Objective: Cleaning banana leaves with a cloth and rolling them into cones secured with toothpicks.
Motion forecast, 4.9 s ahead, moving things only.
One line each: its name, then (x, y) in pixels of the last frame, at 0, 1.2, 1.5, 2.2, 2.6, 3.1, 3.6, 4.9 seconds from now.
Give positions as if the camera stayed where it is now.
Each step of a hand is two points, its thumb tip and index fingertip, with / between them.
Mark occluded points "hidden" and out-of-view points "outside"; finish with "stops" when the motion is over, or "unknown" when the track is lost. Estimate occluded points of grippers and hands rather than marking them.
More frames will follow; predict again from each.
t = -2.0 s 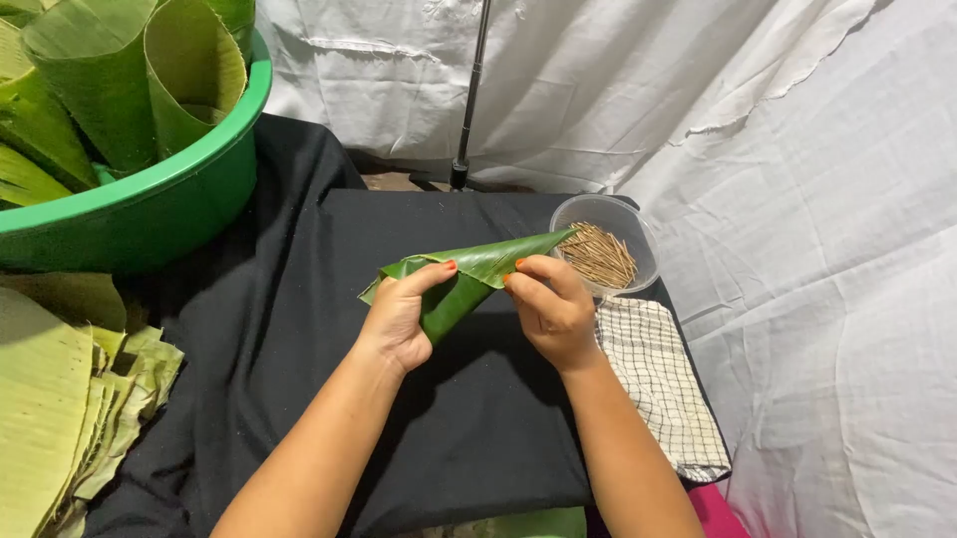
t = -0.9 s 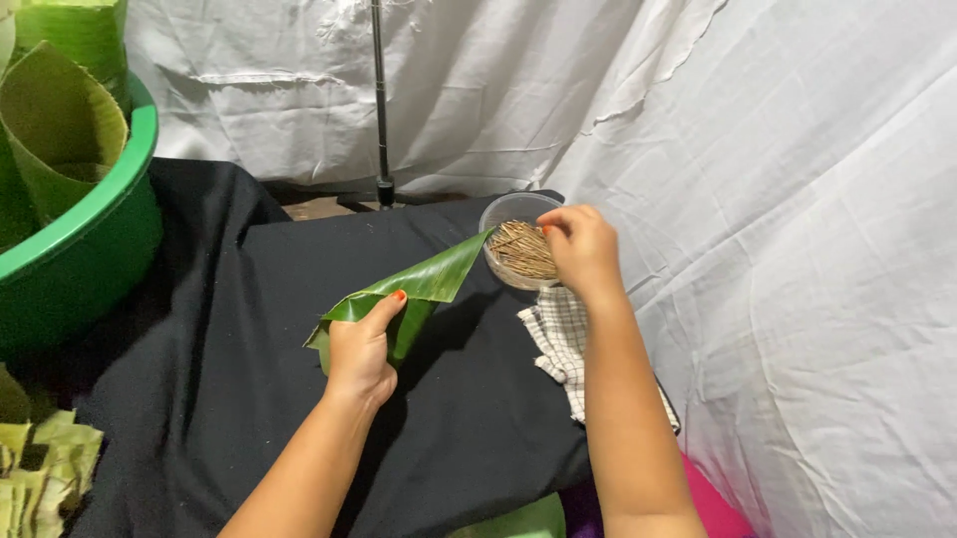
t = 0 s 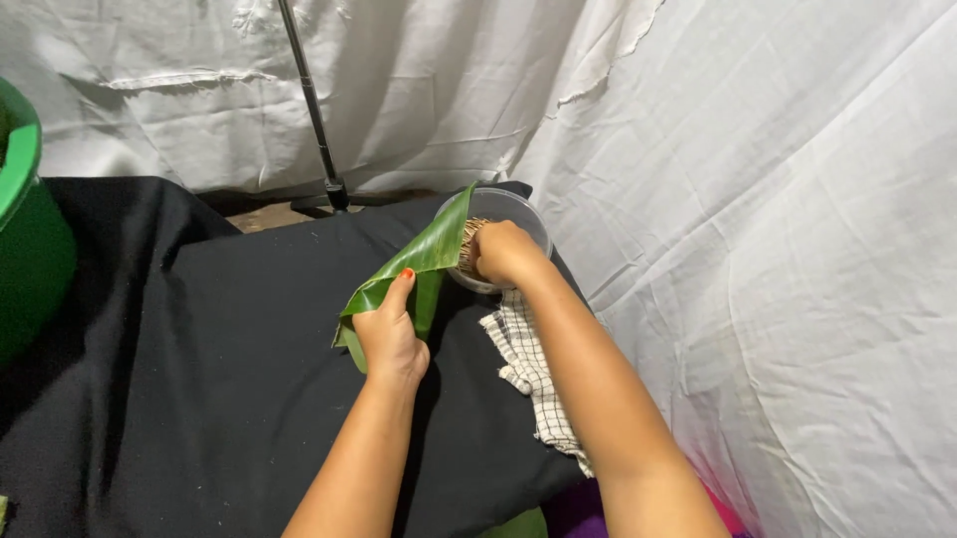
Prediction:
rolled banana leaf cone: (414, 266) (398, 261) (394, 262) (390, 265) (388, 267) (385, 267) (386, 267) (398, 258)
right hand: (479, 263)/(478, 264) (457, 251)/(438, 254) (450, 249)/(434, 257) (446, 254)/(429, 260) (442, 255)/(427, 259) (437, 252)/(425, 259) (435, 252)/(425, 260) (436, 261)/(431, 259)

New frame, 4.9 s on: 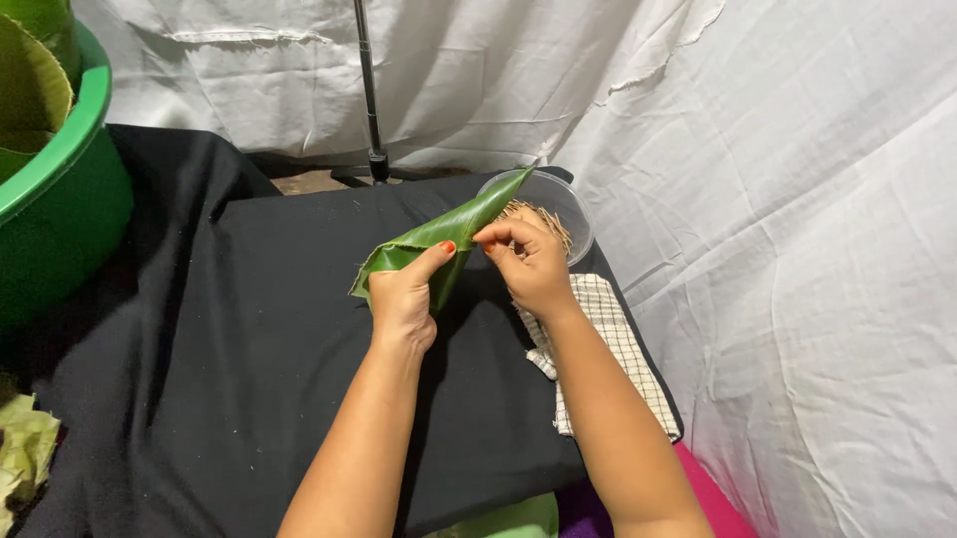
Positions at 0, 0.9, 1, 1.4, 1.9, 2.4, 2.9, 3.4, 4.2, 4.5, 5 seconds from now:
rolled banana leaf cone: (441, 235) (441, 239) (441, 240) (447, 236) (486, 254) (505, 229) (395, 174) (528, 210) (547, 217) (447, 235) (105, 192)
left hand: (451, 246)/(431, 242) (451, 253)/(438, 246) (451, 252)/(438, 245) (455, 250)/(440, 241) (472, 256)/(469, 247) (405, 225)/(411, 211) (450, 229)/(419, 198) (483, 282)/(467, 211) (468, 286)/(475, 283) (367, 305)/(386, 292) (90, 297)/(132, 275)
right hand: (480, 240)/(475, 237) (472, 248)/(470, 249) (472, 248)/(476, 246) (481, 242)/(512, 236) (546, 211)/(540, 197) (589, 194)/(581, 199) (462, 261)/(472, 245) (488, 257)/(515, 189) (545, 239)/(520, 193) (553, 192)/(495, 167) (284, 103)/(207, 96)

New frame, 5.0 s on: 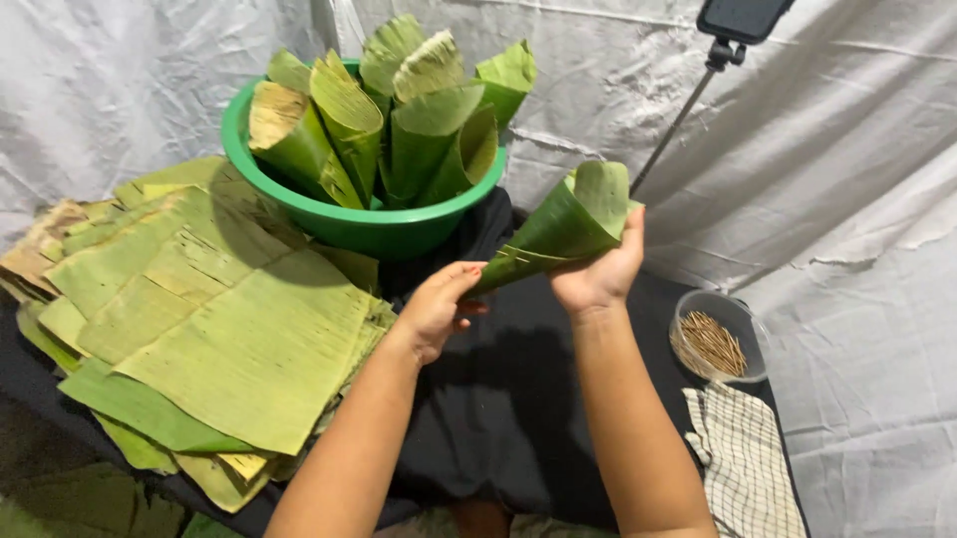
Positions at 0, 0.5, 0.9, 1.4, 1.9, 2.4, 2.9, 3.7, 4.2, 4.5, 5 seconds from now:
rolled banana leaf cone: (561, 227) (466, 120) (450, 144) (442, 148) (438, 151) (439, 149) (434, 162) stops
flat banana leaf piece: (254, 351) (254, 351) (254, 351) (254, 351) (254, 351) (254, 351) (254, 351) (254, 351) (317, 342) (330, 347) (407, 337)
left hand: (476, 271)/(489, 267) (409, 142)/(413, 148) (396, 180)/(412, 179) (418, 172)/(412, 161) (419, 155)/(417, 160) (410, 159)/(414, 165) (338, 134)/(351, 128) (217, 362)/(177, 338) (174, 381)/(175, 392) (200, 420)/(213, 412) (290, 422)/(301, 394)
right hand: (638, 207)/(599, 191) (549, 116)/(509, 98) (505, 129)/(483, 122) (461, 163)/(489, 119) (458, 160)/(479, 126) (457, 170)/(475, 126) (477, 175)/(494, 153) (292, 416)/(277, 411) (323, 444)/(329, 424) (392, 427)/(386, 405) (505, 437)/(495, 401)

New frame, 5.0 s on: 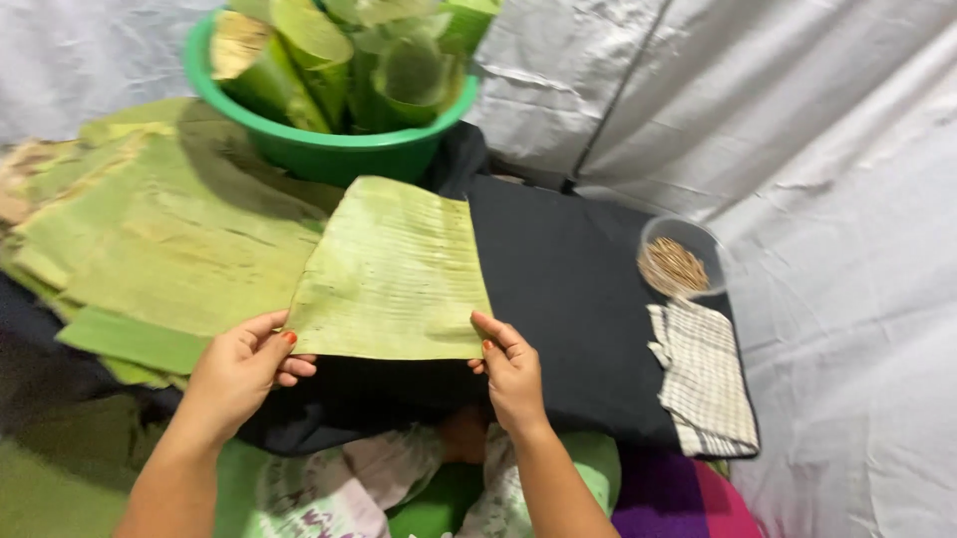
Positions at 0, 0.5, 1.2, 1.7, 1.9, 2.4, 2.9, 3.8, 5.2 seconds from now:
flat banana leaf piece: (393, 276) (558, 290) (568, 297) (572, 302) (568, 302) (569, 303) (549, 296) (570, 284) (536, 297)
white checkered cloth: (703, 374) (703, 374) (703, 374) (703, 374) (703, 374) (710, 378) (616, 319) (563, 326) (587, 310)
left hand: (289, 335)/(297, 314) (468, 321)/(473, 304) (480, 324)/(481, 297) (479, 327)/(491, 307) (478, 326)/(483, 298) (478, 326)/(479, 303) (483, 325)/(480, 311) (481, 331)/(494, 322) (476, 335)/(489, 331)
right hand: (486, 343)/(476, 313) (626, 367)/(620, 338) (617, 355)/(628, 333) (629, 358)/(629, 345) (664, 358)/(667, 343) (675, 374)/(679, 358) (615, 307)/(616, 290) (529, 331)/(542, 302) (579, 302)/(577, 284)

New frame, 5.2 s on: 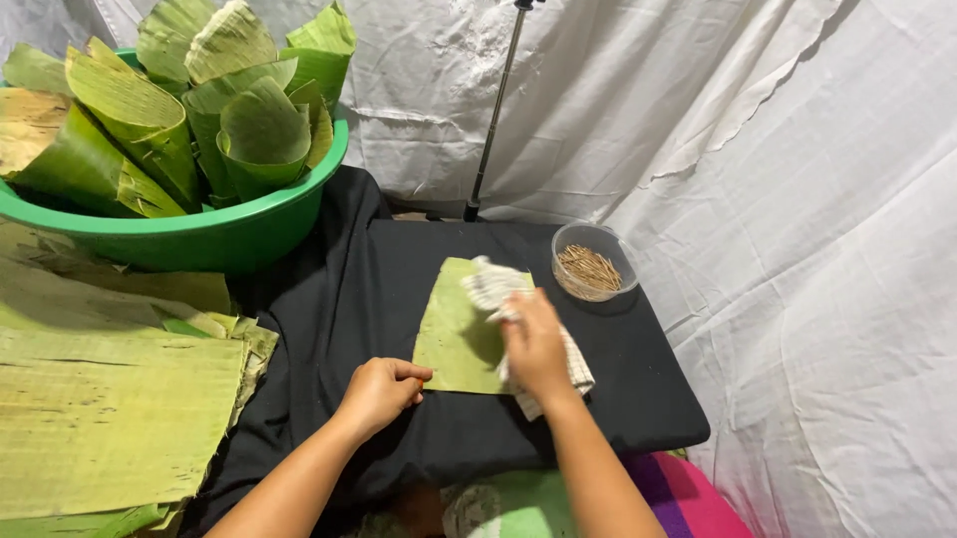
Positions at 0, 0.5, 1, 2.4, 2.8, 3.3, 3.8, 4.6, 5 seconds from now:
flat banana leaf piece: (467, 332) (466, 336) (473, 329) (483, 337) (498, 320) (490, 326) (470, 334) (472, 333) (474, 344)
white checkered cloth: (520, 329) (499, 317) (520, 289) (489, 250) (470, 377) (496, 341) (521, 323) (524, 358) (536, 358)
right hand: (510, 325)/(504, 306) (457, 328)/(457, 296) (503, 277)/(495, 265) (498, 241)/(487, 215) (433, 373)/(416, 343) (463, 322)/(455, 297) (529, 278)/(526, 264) (505, 352)/(503, 323) (549, 348)/(539, 329)

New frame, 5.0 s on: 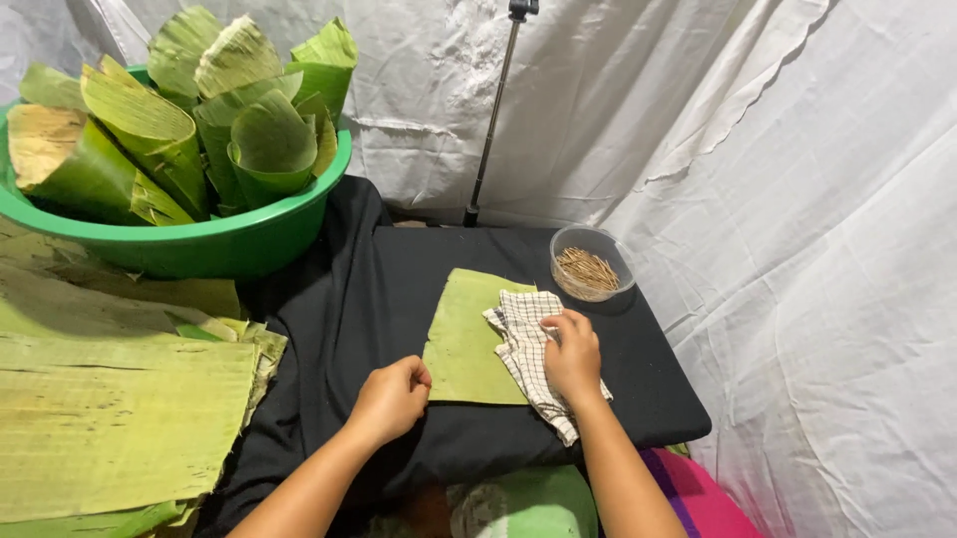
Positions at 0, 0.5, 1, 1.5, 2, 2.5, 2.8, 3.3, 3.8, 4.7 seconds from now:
flat banana leaf piece: (478, 341) (531, 355) (501, 332) stops
white checkered cloth: (538, 356) (472, 338) (365, 312) (364, 309) (363, 285) (477, 341) (472, 337) (418, 332) (500, 321) (431, 274)
left hand: (419, 392)/(427, 392) (428, 395)/(423, 393) (436, 401)/(435, 391) (392, 381)/(392, 350) (351, 325)/(348, 328) (521, 384)/(505, 368) (531, 382)/(509, 344) (451, 356)/(450, 341) (532, 366)/(518, 330) (412, 270)/(426, 258)
right hand: (551, 346)/(541, 327) (500, 298)/(502, 255) (456, 323)/(451, 302) (521, 355)/(516, 331) (520, 353)/(514, 326) (525, 353)/(516, 324) (523, 352)/(516, 325) (519, 350)/(515, 324) (541, 359)/(532, 331) (526, 349)/(520, 322)

